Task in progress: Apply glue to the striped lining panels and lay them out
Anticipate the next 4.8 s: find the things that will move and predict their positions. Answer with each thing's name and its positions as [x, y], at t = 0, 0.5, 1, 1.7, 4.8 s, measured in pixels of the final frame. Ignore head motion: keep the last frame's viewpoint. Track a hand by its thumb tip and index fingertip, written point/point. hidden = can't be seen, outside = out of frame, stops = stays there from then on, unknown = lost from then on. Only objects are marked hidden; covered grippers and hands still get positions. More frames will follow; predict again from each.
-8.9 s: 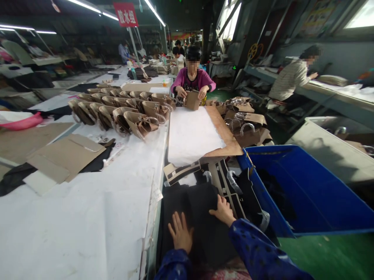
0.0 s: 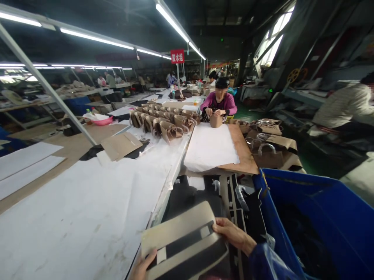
beige panel with black stripes: [184, 243] [149, 260] outside [111, 271] hidden
black fabric panel: [202, 199] [202, 199] [206, 235] [202, 241] [167, 223]
right hand: [211, 224]/[209, 230] [205, 250]/[192, 230] [200, 225]/[198, 219] [200, 229]/[196, 220] [163, 209]/[167, 208]

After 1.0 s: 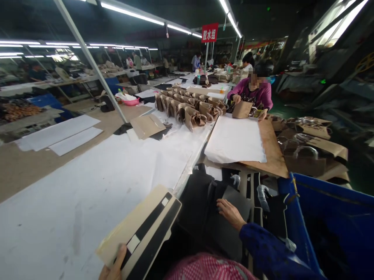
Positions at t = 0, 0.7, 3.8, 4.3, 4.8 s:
beige panel with black stripes: [143, 232] [145, 226] hidden [140, 183] [129, 202]
black fabric panel: [228, 222] [230, 225] [200, 203] [151, 217] [122, 244]
left hand: [127, 243]/[124, 247] [132, 229]/[132, 225] unknown
right hand: [218, 212]/[216, 206] [217, 215]/[214, 206] [186, 189]/[190, 189] [150, 197]/[143, 193] [139, 216]/[92, 218]

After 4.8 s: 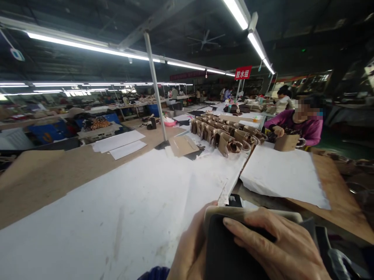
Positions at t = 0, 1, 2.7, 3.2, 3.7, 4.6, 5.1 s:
beige panel with black stripes: [245, 215] [220, 216] [225, 211] [221, 223] [253, 207] [233, 215] [237, 199]
black fabric panel: [243, 253] [230, 251] [227, 244] [237, 248] [220, 230] [240, 254] [244, 247]
right hand: [246, 231]/[226, 219] [238, 230]/[214, 215] [234, 209]/[236, 204] [236, 210]/[229, 207] [222, 212]/[220, 221] [244, 211]/[237, 207] [258, 214]/[260, 206]

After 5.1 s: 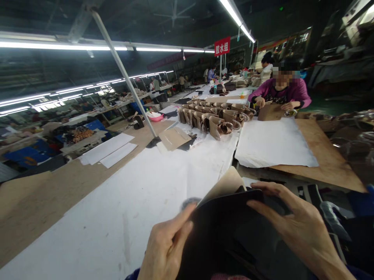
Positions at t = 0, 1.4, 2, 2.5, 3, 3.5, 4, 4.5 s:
beige panel with black stripes: [225, 187] [230, 187] [232, 195] [235, 200] [238, 209] [239, 213] [259, 247] [210, 240]
black fabric panel: [237, 237] [238, 222] [242, 229] [244, 239] [248, 250] [248, 256] [240, 256] [240, 264]
left hand: [191, 223]/[197, 202] [207, 207]/[209, 198] [216, 213]/[219, 215] [214, 222]/[219, 227] [227, 224]/[240, 216] [222, 222]/[231, 237] [219, 215]/[217, 232] [187, 240]/[225, 222]
right hand: [248, 198]/[250, 188] [249, 192]/[254, 192] [250, 199]/[255, 207] [251, 199]/[255, 214] [252, 212]/[259, 227] [244, 216]/[261, 227] [243, 206]/[237, 221] [226, 223]/[228, 226]

